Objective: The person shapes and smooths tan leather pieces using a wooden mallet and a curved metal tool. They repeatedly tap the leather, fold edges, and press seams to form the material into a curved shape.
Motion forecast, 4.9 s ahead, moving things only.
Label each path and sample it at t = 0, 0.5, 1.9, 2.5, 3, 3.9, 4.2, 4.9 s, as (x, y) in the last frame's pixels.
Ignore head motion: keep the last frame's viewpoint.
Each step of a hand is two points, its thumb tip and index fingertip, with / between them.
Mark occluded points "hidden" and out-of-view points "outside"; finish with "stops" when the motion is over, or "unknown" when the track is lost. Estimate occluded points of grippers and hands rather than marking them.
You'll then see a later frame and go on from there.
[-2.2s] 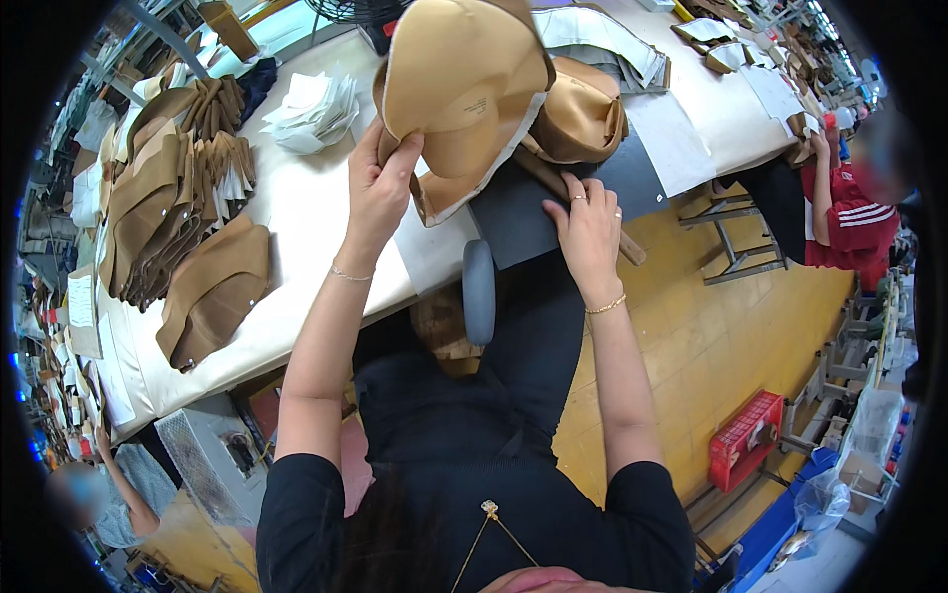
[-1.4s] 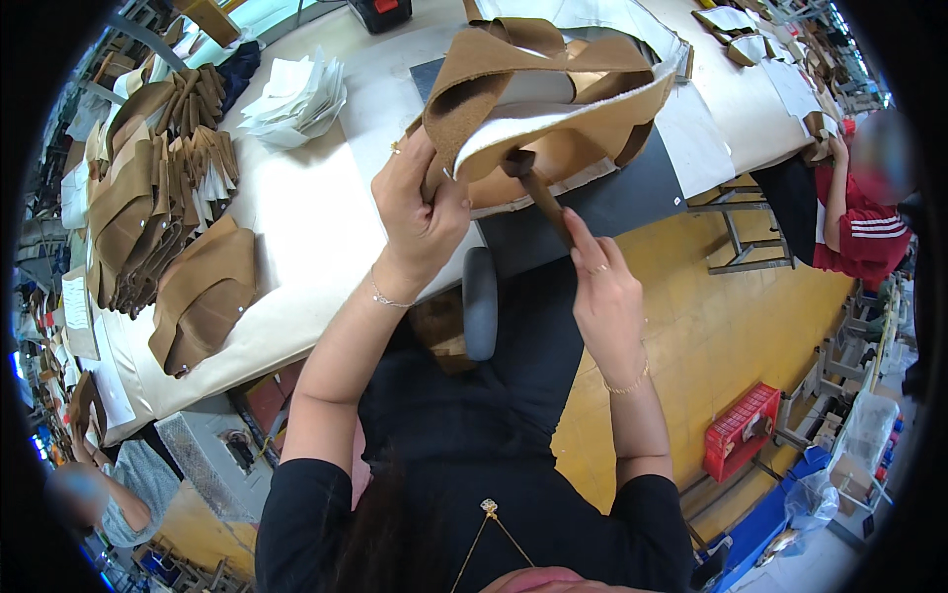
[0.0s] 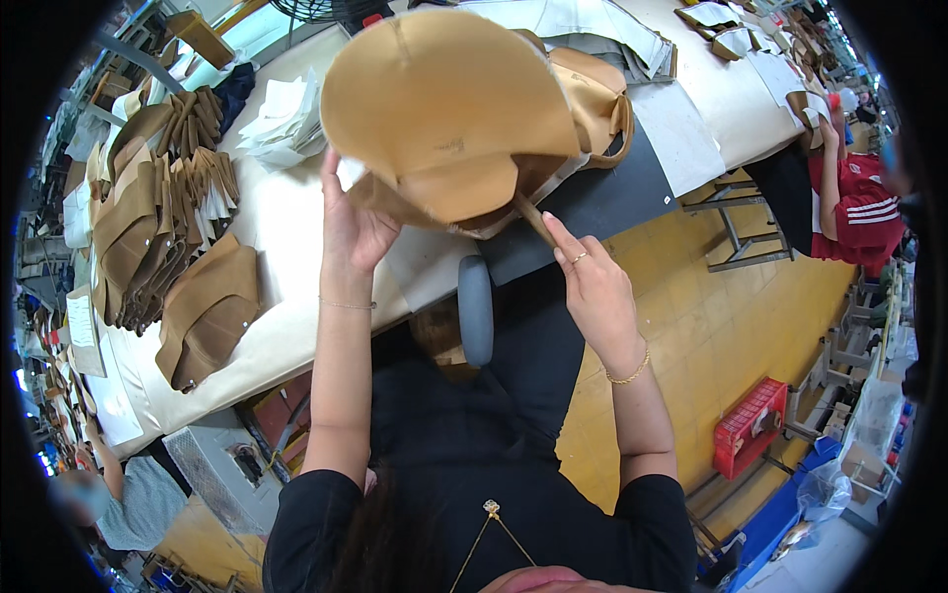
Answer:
tan leather shoe upper: (449, 126) (473, 228) (496, 140) (515, 136) (524, 153) (548, 187) (543, 181) (522, 171)
wooden-handled hammer: (554, 237) (606, 236) (568, 233) (550, 235) (559, 243) (573, 272) (575, 280) (569, 272)
left hand: (333, 160)/(387, 142) (414, 141)/(462, 157) (467, 124)/(477, 99) (494, 107)/(501, 90) (497, 126)/(502, 110) (528, 166)/(535, 150) (511, 154)/(520, 140) (484, 137)/(485, 124)
right hand: (560, 253)/(547, 216) (577, 227)/(566, 217) (587, 259)/(568, 215) (561, 253)/(543, 215) (567, 268)/(560, 227) (581, 294)/(572, 254) (582, 305)/(576, 266) (569, 291)/(562, 250)

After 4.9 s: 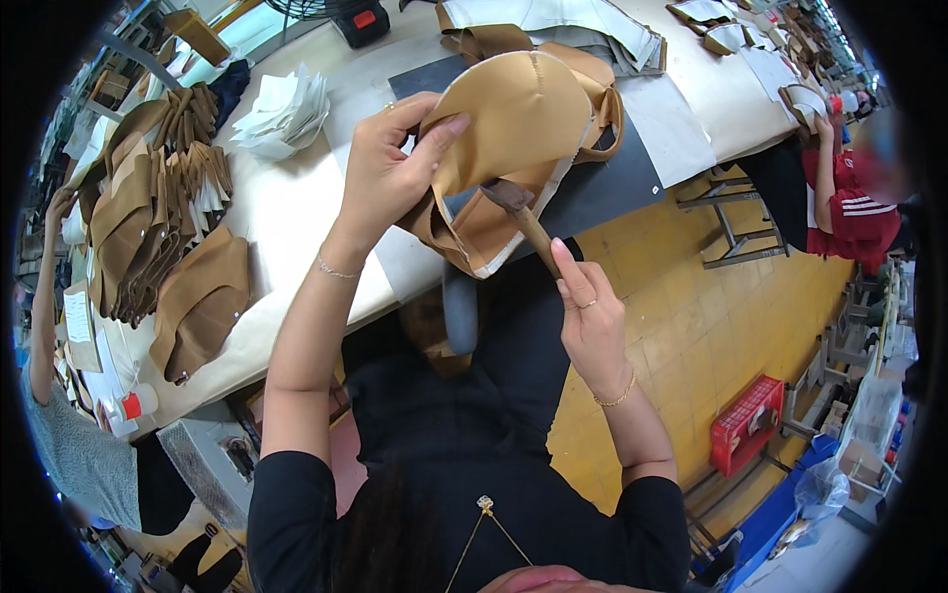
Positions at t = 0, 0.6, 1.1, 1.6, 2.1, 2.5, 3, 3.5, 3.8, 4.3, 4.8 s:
tan leather shoe upper: (501, 156) (507, 160) (515, 164) (548, 201) (561, 187) (547, 181) (380, 141) (368, 126) (374, 169) (381, 277) (373, 333)
wooden-handled hammer: (552, 258) (552, 263) (569, 255) (576, 289) (571, 287) (571, 281) (607, 241) (538, 211) stops
left hand: (461, 123)/(464, 111) (476, 121)/(480, 110) (490, 131)/(495, 115) (545, 178)/(552, 163) (538, 159)/(545, 143) (533, 150)/(536, 135) (305, 110)/(281, 83) (399, 133)/(403, 127) (368, 222)/(358, 158) (351, 301)/(391, 254) (360, 342)/(396, 293)
right hand: (554, 278)/(545, 236) (565, 285)/(555, 244) (576, 277)/(568, 236) (581, 312)/(574, 272) (577, 306)/(565, 265) (572, 298)/(568, 258) (602, 250)/(609, 221) (532, 212)/(533, 185) (478, 192)/(450, 171) (436, 226)/(424, 259) (366, 270)/(407, 296)

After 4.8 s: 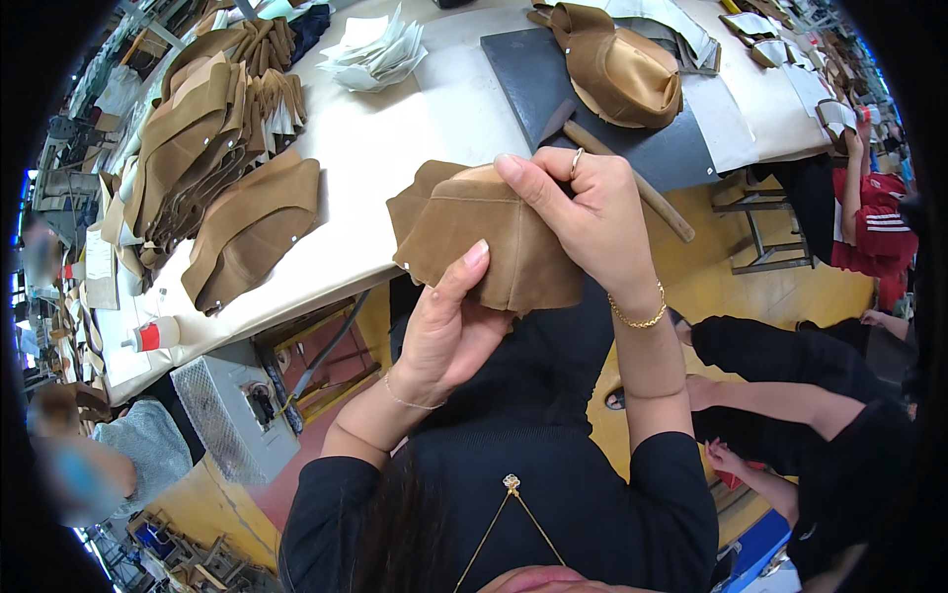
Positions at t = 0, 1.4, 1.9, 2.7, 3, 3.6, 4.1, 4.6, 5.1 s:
tan leather shoe upper: (481, 237) (750, 16) (639, 41) (733, 27) (761, 57) (810, 38) (752, 96) (756, 104) (756, 104)
tan leather shoe upper: (622, 71) (622, 71) (622, 71) (676, 95) (687, 90) (778, 42) (742, 108) stops
left hand: (468, 245)/(497, 213) (552, 248)/(557, 221) (568, 240)/(575, 212) (574, 238)/(578, 217) (574, 240)/(579, 224) (575, 241)/(583, 228) (394, 193)/(383, 163) (366, 35)/(340, 36) (368, 44)/(349, 28)

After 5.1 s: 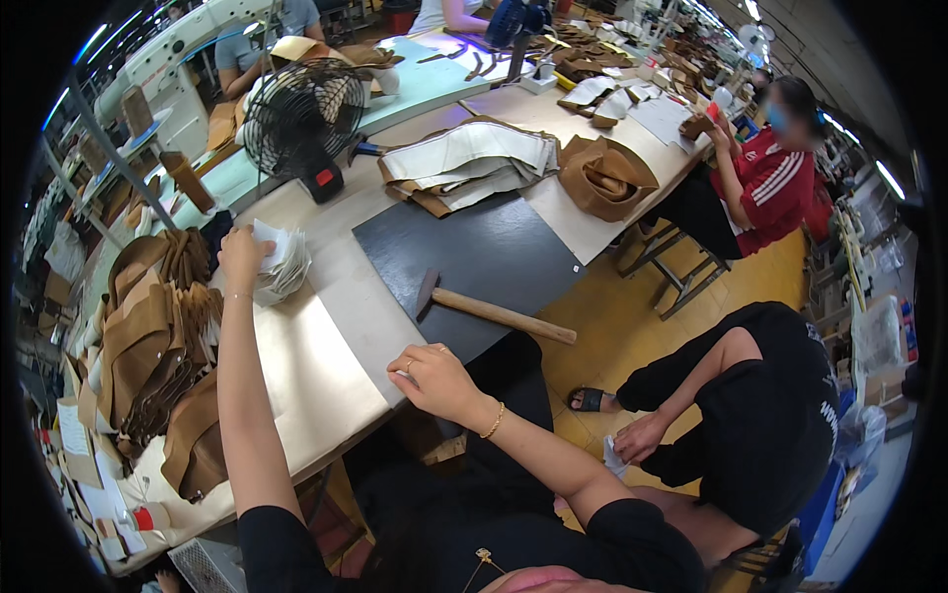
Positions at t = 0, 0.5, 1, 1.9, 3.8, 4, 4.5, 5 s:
wooden-handled hammer: (493, 313) (493, 313) (493, 313) (493, 313) (488, 319) (496, 315) (510, 350) (581, 339)
small white sheet: (271, 242) (216, 265) (171, 418) (173, 558) hidden hidden hidden hidden
white-lined brown leather strip: (467, 148) (467, 148) (467, 148) (467, 148) (460, 148) (494, 140) (512, 103) (474, 275)
left hand: (268, 247)/(250, 232) (201, 265)/(197, 251) (166, 570)/(156, 562) (182, 561)/(175, 556) (390, 164)/(378, 174) (454, 115)/(444, 115) (441, 94)/(442, 89) (398, 278)/(391, 250)
right hand: (393, 376)/(393, 373) (393, 374)/(394, 371) (397, 373)/(398, 371) (400, 365)/(403, 364) (448, 325)/(456, 297) (447, 318)/(457, 297) (490, 345)/(490, 339) (576, 314)/(577, 292)

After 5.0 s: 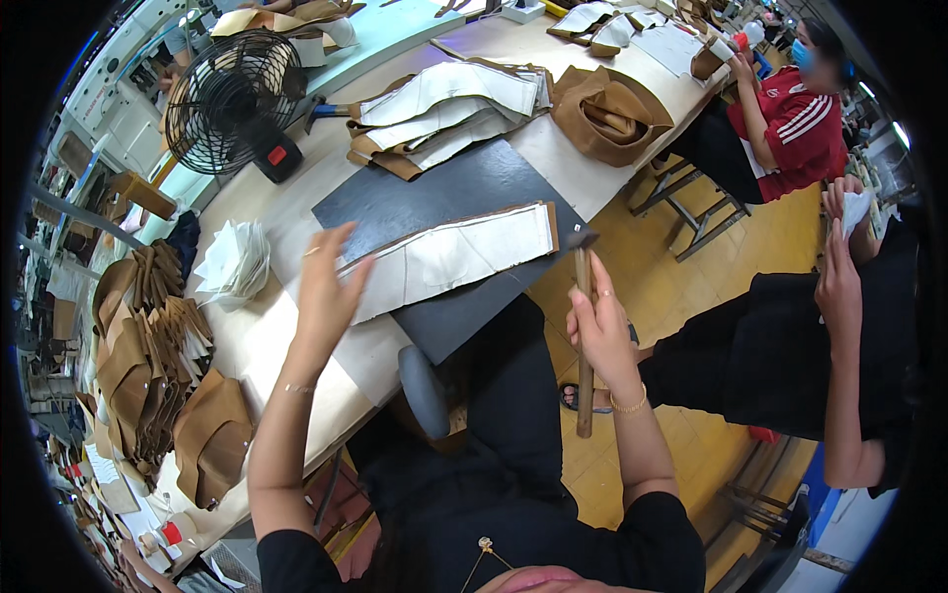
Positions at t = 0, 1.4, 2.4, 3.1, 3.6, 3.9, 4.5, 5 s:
wooden-handled hammer: (585, 319) (586, 272) (562, 277) (548, 278) (539, 266) (533, 283) (514, 292) (508, 299)
white-lined brown leather strip: (449, 255) (452, 259) (458, 266) (451, 265) (447, 270) (445, 269) (444, 275) (442, 281)
left hand: (366, 261)/(355, 229) (523, 231)/(522, 228) (501, 233)/(502, 227) (483, 240)/(486, 225) (471, 247)/(474, 234) (465, 244)/(463, 238) (460, 258)/(455, 242) (446, 266)/(443, 258)
right hand: (579, 289)/(580, 258) (568, 232)/(570, 197) (541, 253)/(544, 211) (525, 256)/(527, 213) (515, 246)/(519, 197) (507, 256)/(506, 211) (487, 271)/(489, 223) (485, 280)/(481, 243)

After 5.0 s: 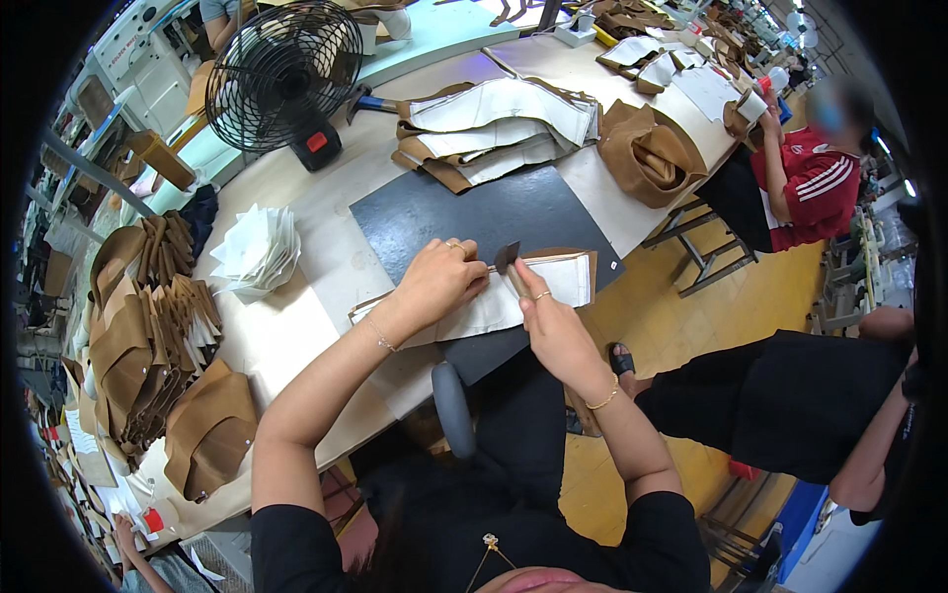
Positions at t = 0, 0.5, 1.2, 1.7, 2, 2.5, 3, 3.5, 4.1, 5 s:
wooden-handled hammer: (545, 326) (544, 317) (536, 317) (536, 326) (547, 320) (536, 321) (524, 331) (519, 344) (544, 338) (532, 356)
white-lined brown leather strip: (478, 299) (480, 303) (479, 308) (480, 308) (507, 292) (503, 291) (506, 292) (503, 295) (544, 286) (540, 293)
left hand: (484, 284)/(480, 275) (469, 289)/(469, 278) (458, 296)/(457, 287) (460, 297)/(454, 291) (493, 270)/(489, 264) (472, 288)/(470, 281) (463, 303)/(465, 291) (446, 305)/(448, 298) (498, 281)/(496, 272) (471, 310)/(471, 301)
right hand: (524, 305)/(523, 267) (519, 290)/(516, 251) (515, 287)/(513, 243) (506, 300)/(501, 261) (524, 285)/(525, 244) (514, 297)/(514, 253) (504, 303)/(510, 255) (493, 320)/(493, 275) (527, 298)/(534, 265) (513, 326)/(511, 293)

